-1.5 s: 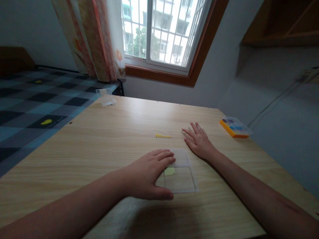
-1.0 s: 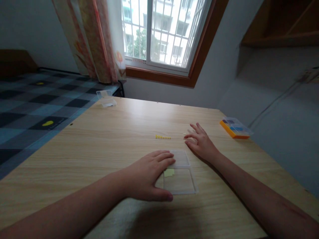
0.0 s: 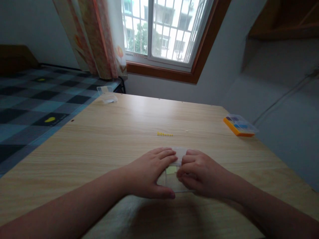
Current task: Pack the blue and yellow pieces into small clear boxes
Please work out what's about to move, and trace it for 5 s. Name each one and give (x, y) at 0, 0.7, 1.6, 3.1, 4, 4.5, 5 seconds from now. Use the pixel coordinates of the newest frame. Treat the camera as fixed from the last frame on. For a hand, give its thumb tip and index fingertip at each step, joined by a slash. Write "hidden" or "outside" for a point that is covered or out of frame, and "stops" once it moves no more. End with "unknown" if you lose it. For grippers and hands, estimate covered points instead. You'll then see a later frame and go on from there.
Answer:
right hand: (182, 177)/(183, 183) (187, 177)/(184, 182) (184, 178)/(179, 182) (196, 137)/(191, 136) (189, 135)/(186, 132) (189, 136)/(187, 135) (193, 142)/(191, 145)

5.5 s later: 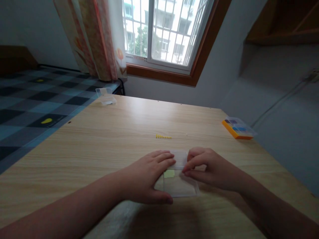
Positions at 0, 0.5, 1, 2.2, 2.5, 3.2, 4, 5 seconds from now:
tiny pale yellow piece: (186, 134) (186, 134) (186, 134) (186, 134) (186, 134) (188, 134) (189, 142) (206, 144)
right hand: (186, 174)/(184, 177) (185, 179)/(182, 184) (185, 182)/(182, 187) (182, 181)/(179, 186) (185, 173)/(181, 178) (190, 135)/(187, 134) (188, 143)/(186, 144) (207, 147)/(205, 150)

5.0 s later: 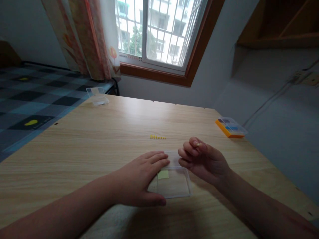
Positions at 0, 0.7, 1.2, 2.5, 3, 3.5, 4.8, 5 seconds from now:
tiny pale yellow piece: (198, 144) (196, 151) hidden hidden hidden hidden hidden hidden
right hand: (199, 148)/(198, 150) (196, 156)/(200, 155) (181, 183)/(180, 190) (178, 177)/(176, 179) (177, 176)/(176, 179) (178, 177)/(182, 183) (176, 177)/(179, 185) (177, 177)/(180, 186)

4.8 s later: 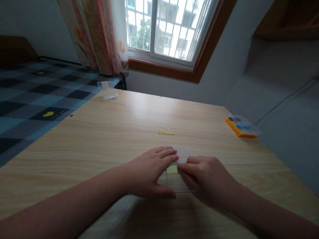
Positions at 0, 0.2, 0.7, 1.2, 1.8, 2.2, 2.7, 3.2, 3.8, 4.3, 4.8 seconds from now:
right hand: (184, 172)/(187, 180) (185, 172)/(188, 181) (184, 173)/(186, 180) (187, 174)/(190, 183) (185, 171)/(181, 177) (184, 172)/(182, 178) (189, 174)/(193, 182) (187, 174)/(190, 181) (186, 174)/(191, 181) (184, 172)/(186, 180) (184, 173)/(187, 181)

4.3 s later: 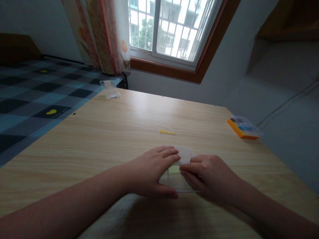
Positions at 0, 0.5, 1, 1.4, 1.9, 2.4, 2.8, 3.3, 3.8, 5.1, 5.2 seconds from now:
clear plastic box with yellow pieces: (179, 171) (179, 171) (179, 171) (179, 171) (179, 171) (185, 168) (188, 165) (182, 165) (180, 165) (187, 160) (200, 157)
right hand: (186, 172)/(187, 180) (186, 172)/(188, 180) (186, 173)/(189, 182) (186, 172)/(189, 181) (193, 152)/(190, 154) (188, 142)/(185, 146) (193, 147)/(191, 147) (190, 180)/(187, 172) (187, 190)/(182, 175) (186, 174)/(183, 158) (195, 169)/(193, 154)

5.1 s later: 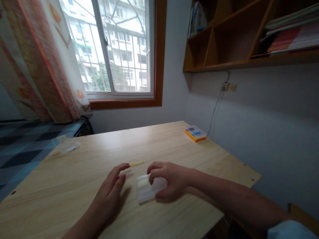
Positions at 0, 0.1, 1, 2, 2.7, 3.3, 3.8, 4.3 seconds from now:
clear plastic box with yellow pieces: (151, 188) (159, 180) (197, 128) (194, 127) stops
left hand: (124, 174)/(129, 168) (122, 173)/(127, 167) (117, 168)/(121, 167) (115, 171)/(119, 168) (119, 171)/(119, 162) (84, 159)/(80, 154) (81, 154)/(78, 150) (83, 153)/(78, 151)
right hand: (158, 201)/(152, 186) (164, 191)/(159, 178) (199, 131)/(193, 121) (195, 131)/(188, 123) (188, 171)/(175, 159) (154, 190)/(147, 165) (164, 149)/(165, 139) (162, 152)/(159, 147)

